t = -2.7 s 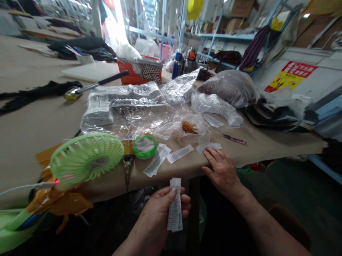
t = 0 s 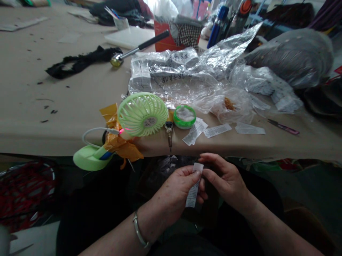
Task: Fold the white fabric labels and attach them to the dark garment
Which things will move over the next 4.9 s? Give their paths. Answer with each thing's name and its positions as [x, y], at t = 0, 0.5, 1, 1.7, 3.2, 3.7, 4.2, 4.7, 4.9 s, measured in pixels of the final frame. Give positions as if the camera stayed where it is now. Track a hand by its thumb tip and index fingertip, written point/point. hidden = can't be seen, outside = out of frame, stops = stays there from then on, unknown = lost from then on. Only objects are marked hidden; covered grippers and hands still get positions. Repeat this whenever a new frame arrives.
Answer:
stack of white fabric labels: [194, 186] [187, 171] [171, 162] [171, 161] hidden hidden hidden hidden hidden
white fabric label: [196, 132] [196, 132] [196, 132] [196, 132] [194, 137] [196, 138] [201, 162] [200, 173] [203, 171]
white fabric label: [217, 130] [217, 130] [217, 130] [217, 130] [217, 130] [217, 130] [217, 130] [221, 139] [219, 152]
left hand: [205, 172]/[206, 180] [195, 171]/[197, 181] [170, 161]/[173, 163] [167, 156]/[171, 159] [178, 173]/[182, 174] [196, 165]/[199, 170] [211, 153]/[209, 157] [205, 157]/[209, 162] [210, 156]/[215, 159]
right hand: [205, 172]/[201, 158] [191, 166]/[191, 171] [176, 159]/[177, 165] [175, 155]/[175, 159] [194, 148]/[190, 142] [199, 143]/[195, 145] [211, 168]/[205, 162] [226, 147]/[221, 146] [224, 161]/[219, 160]

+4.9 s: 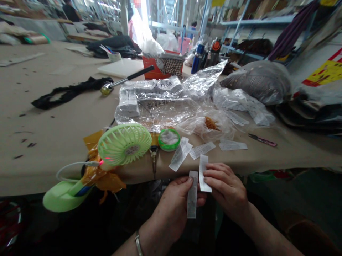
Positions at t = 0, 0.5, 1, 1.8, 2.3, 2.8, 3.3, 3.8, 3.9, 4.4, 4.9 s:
white fabric label: [192, 195] [198, 197] [197, 200] [188, 205] [192, 211] [190, 218] [191, 227] [183, 217] [182, 218] [167, 217] [155, 195]
white fabric label: [233, 145] [233, 145] [235, 152] hidden hidden hidden hidden hidden hidden hidden hidden
left hand: [196, 178]/[202, 181] [206, 182]/[206, 183] [200, 184]/[202, 185] [199, 185]/[200, 188] [198, 190]/[204, 198] [201, 201]/[202, 209] [207, 211]/[206, 234] [197, 201]/[198, 210] [196, 202]/[197, 210] [180, 200]/[181, 217] [155, 192]/[161, 192]
right hand: [209, 183]/[204, 183] [208, 202]/[202, 197] [234, 165]/[230, 159] [196, 214]/[190, 216] [201, 194]/[201, 184] [195, 195]/[193, 189] [202, 217]/[193, 207] [193, 203]/[187, 187] [193, 204]/[185, 189] [175, 194]/[177, 198] [161, 187]/[162, 193]

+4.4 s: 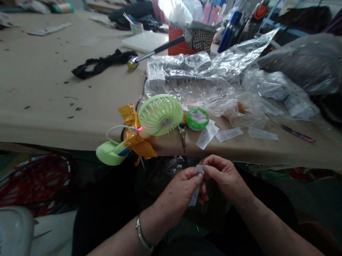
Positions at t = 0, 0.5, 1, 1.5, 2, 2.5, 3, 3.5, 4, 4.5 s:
white fabric label: [197, 185] [186, 165] [185, 161] [185, 159] [184, 171] hidden hidden hidden hidden hidden
white fabric label: [208, 135] [208, 135] [208, 135] [208, 135] [208, 135] [208, 140] [209, 166] [214, 168] [221, 170] [215, 175]
white fabric label: [229, 134] [229, 134] [229, 134] [229, 134] [229, 134] [229, 134] [228, 133] [221, 156] hidden hidden
white fabric label: [263, 134] [263, 134] [263, 134] [263, 134] [263, 134] [263, 134] [263, 134] [263, 134] [263, 134] [262, 142]
left hand: [207, 174]/[208, 187] [184, 164]/[188, 164] [181, 158]/[186, 163] [181, 155]/[185, 160] [182, 164]/[187, 165] [198, 168]/[201, 172] [217, 154]/[218, 158] [224, 158]/[227, 158] [232, 160]/[228, 162] [226, 164]/[224, 167]
right hand: [203, 168]/[203, 172] [190, 160]/[190, 165] [189, 156]/[188, 161] [189, 154]/[188, 158] [204, 158]/[201, 154] [212, 150]/[207, 149] [223, 154]/[224, 139] [231, 167]/[225, 167] [233, 178]/[228, 172] [259, 152]/[256, 146]

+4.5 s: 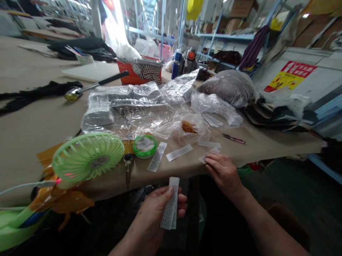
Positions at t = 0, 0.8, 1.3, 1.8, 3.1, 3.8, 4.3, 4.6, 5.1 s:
white fabric label: [170, 204] [160, 207] [162, 227] [154, 244] [136, 246] [137, 245] [127, 237] [121, 241] outside
left hand: [178, 188]/[179, 191] [167, 189]/[170, 194] [169, 204]/[176, 212] [165, 218]/[170, 237] [149, 220]/[156, 230] [148, 218]/[153, 228] [142, 216]/[149, 222] [137, 216]/[140, 235] [150, 237]/[153, 254]
right hand: [208, 165]/[204, 160] [166, 218]/[161, 221] [171, 202]/[170, 200] [166, 226]/[156, 204] [150, 216]/[142, 206] [150, 216]/[146, 207] [134, 213]/[141, 217] [132, 212]/[136, 211] [138, 249]/[139, 240]

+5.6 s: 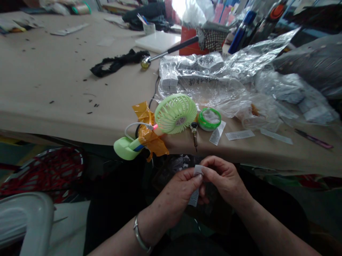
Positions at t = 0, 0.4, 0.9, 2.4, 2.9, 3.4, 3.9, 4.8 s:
white fabric label: [196, 185] [195, 165] [195, 159] hidden hidden hidden hidden hidden
white fabric label: [217, 133] [217, 133] [217, 133] [217, 133] [215, 149] [213, 172] [222, 174] [214, 180]
white fabric label: [276, 137] [276, 137] [276, 137] [276, 137] [276, 137] [276, 137] [276, 137] [269, 145]
left hand: [207, 176]/[205, 191] [197, 165]/[201, 167] [193, 156]/[197, 162] [190, 170]/[193, 169] [214, 160]/[219, 165] [222, 159]/[224, 161] [232, 160]/[237, 163] [228, 169]/[227, 170]
right hand: [203, 170]/[202, 172] [201, 162]/[201, 167] [200, 155]/[199, 160] [222, 134]/[221, 126] [224, 161]/[220, 161] [231, 149]/[235, 135] [234, 185]/[228, 185] [272, 155]/[270, 147]

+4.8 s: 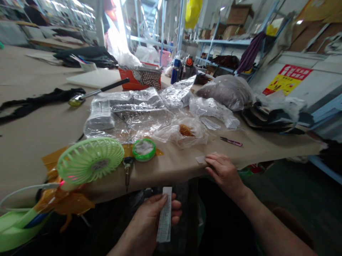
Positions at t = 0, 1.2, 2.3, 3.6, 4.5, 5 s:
white fabric label: [165, 214] [155, 225] [144, 236] [128, 205] [128, 201] hidden
left hand: [172, 197]/[173, 198] [165, 205]/[169, 203] [155, 215]/[159, 221] [125, 203]/[133, 204] [124, 199]/[132, 201] outside/[128, 255]
right hand: [206, 167]/[204, 160] [163, 229]/[158, 228] [155, 217]/[149, 204] [132, 200]/[134, 204] [132, 194]/[132, 198] unknown

